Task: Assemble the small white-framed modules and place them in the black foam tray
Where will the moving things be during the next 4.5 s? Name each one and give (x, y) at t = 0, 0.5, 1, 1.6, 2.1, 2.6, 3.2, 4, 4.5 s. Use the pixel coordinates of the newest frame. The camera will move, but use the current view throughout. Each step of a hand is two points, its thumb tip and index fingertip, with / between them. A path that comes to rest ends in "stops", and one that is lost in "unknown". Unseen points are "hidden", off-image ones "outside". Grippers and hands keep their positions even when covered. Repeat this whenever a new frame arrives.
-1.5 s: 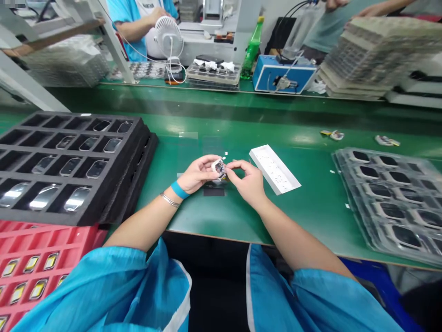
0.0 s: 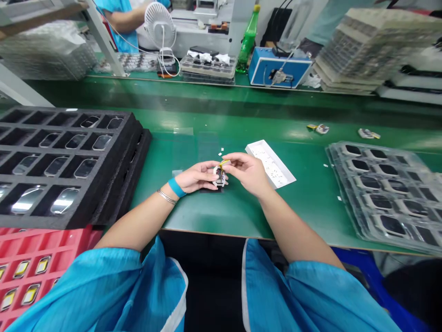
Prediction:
white-framed module with yellow battery: (220, 176) (216, 173) (207, 169) (209, 174) stops
left hand: (219, 178)/(223, 167) (222, 174)/(223, 169) (212, 167)/(213, 165) (213, 171)/(214, 167) (213, 171)/(213, 168) (213, 170)/(215, 167) (213, 169)/(215, 167) (216, 171)/(218, 168) (217, 171)/(220, 167)
right hand: (223, 167)/(222, 159) (220, 165)/(218, 153) (218, 172)/(214, 170) (220, 183)/(222, 184) (219, 182)/(221, 186) (219, 183)/(220, 183) (220, 179)/(221, 180) (215, 175)/(221, 174) (210, 177)/(219, 171)

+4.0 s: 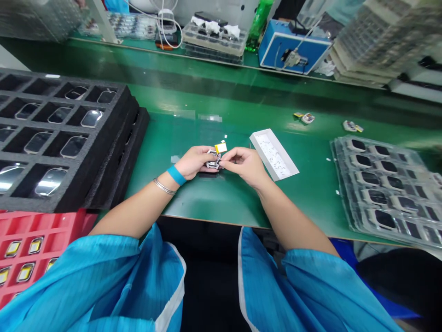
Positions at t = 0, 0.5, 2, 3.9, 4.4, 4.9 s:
white-framed module with yellow battery: (213, 160) (214, 162) (215, 150) (42, 81) stops
white-framed module with yellow battery: (307, 118) (307, 118) (307, 118) (287, 112) (278, 109) (247, 128)
left hand: (219, 158)/(221, 155) (220, 158)/(223, 155) (219, 153)/(223, 144) (59, 93)/(23, 75) (62, 95)/(34, 81) (65, 95)/(29, 85)
right hand: (219, 162)/(224, 161) (214, 164)/(223, 159) (217, 157)/(217, 151) (279, 110)/(290, 108) (272, 110)/(281, 102) (245, 135)/(251, 117)

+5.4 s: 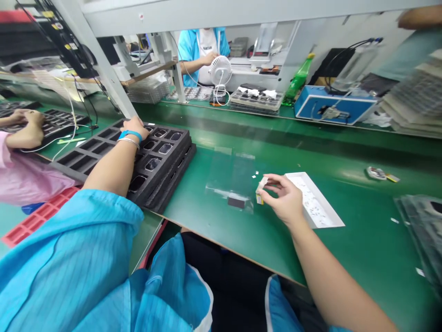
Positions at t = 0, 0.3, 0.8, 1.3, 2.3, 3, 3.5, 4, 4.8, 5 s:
white-framed module with yellow battery: (262, 185) (261, 185) (261, 184) (253, 180) (253, 180) (254, 186) (249, 179) (251, 184) (251, 185) (252, 193)
left hand: (160, 129)/(142, 129) (165, 125)/(147, 116) (260, 197)/(266, 180) (253, 189)/(257, 174) (254, 188)/(253, 172) (257, 194)/(254, 179) (250, 182)/(252, 171) (253, 189)/(255, 176) (249, 184)/(253, 177) (253, 194)/(258, 188)
right hand: (257, 189)/(262, 177) (257, 191)/(260, 178) (256, 190)/(260, 178) (256, 187)/(255, 187) (276, 182)/(270, 184) (260, 184)/(255, 184) (257, 182)/(256, 181) (257, 187)/(255, 188) (262, 191)/(261, 185) (257, 187)/(254, 185)

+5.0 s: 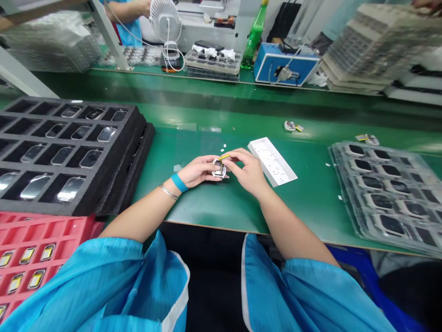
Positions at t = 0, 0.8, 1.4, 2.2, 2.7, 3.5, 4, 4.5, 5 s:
white-framed module with yellow battery: (220, 169) (206, 168) (206, 168) (209, 171) (213, 172) (212, 162) (213, 162) (13, 169) outside
white-framed module with yellow battery: (289, 125) (289, 125) (289, 125) (289, 125) (289, 125) (289, 125) (289, 125) (266, 119) (258, 118)
left hand: (221, 169)/(225, 162) (212, 164)/(212, 161) (213, 164)/(212, 161) (217, 167)/(214, 165) (218, 167)/(217, 164) (211, 162)/(218, 156) (222, 166)/(222, 157) (61, 166)/(65, 137) outside
right hand: (223, 161)/(221, 159) (216, 178)/(214, 180) (219, 173)/(220, 176) (214, 172)/(216, 171) (217, 165)/(220, 157) (213, 166)/(209, 168) (212, 171)/(213, 152) unknown

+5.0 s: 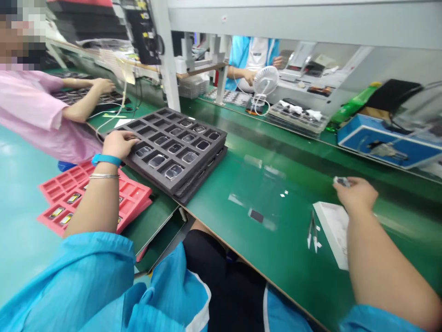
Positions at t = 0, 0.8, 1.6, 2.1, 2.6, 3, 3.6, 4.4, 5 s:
white-framed module with yellow battery: (133, 143) (155, 144) hidden hidden hidden hidden hidden hidden hidden
white-framed module with yellow battery: (342, 182) (314, 200) (315, 206) (318, 200) (320, 202) (317, 200) (314, 209) (289, 205) (277, 202)
left hand: (141, 139)/(134, 142) (292, 201)/(294, 188) (290, 213)/(291, 193) (290, 200)/(291, 186) (290, 202)/(294, 190) (289, 197)/(293, 187) (290, 205)/(296, 199) (279, 199)/(282, 198) (273, 200)/(276, 198)
right hand: (333, 183)/(342, 181) (290, 202)/(294, 199) (287, 205)/(284, 207) (341, 214)/(337, 213) (289, 203)/(293, 207) (288, 209)/(285, 198) (305, 207)/(306, 198) (288, 200)/(291, 189) (266, 213)/(263, 213)

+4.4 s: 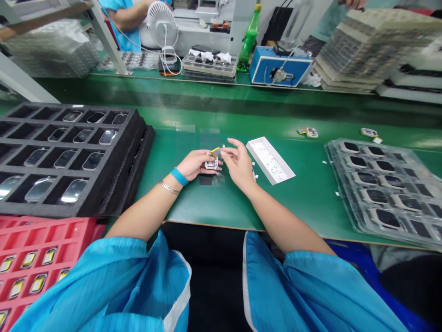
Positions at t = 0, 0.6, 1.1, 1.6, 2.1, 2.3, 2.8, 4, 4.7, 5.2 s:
white-framed module with yellow battery: (211, 163) (203, 166) (203, 165) (208, 165) (210, 169) (209, 168) (209, 169) (211, 168) (215, 160) (214, 155)
left hand: (214, 159)/(217, 156) (209, 163)/(213, 159) (208, 162)/(212, 158) (214, 160)/(215, 157) (216, 164)/(219, 160) (216, 164)/(218, 161) (216, 164)/(218, 162) (215, 165)/(220, 159) (224, 162)/(223, 158) (221, 154)/(221, 145)
right hand: (220, 156)/(220, 145) (213, 175)/(211, 177) (212, 175)/(212, 178) (214, 165)/(219, 164) (214, 169)/(218, 168) (214, 168)/(217, 168) (216, 168)/(217, 168) (215, 161)/(213, 163) (213, 167)/(211, 150) (216, 159)/(215, 142)

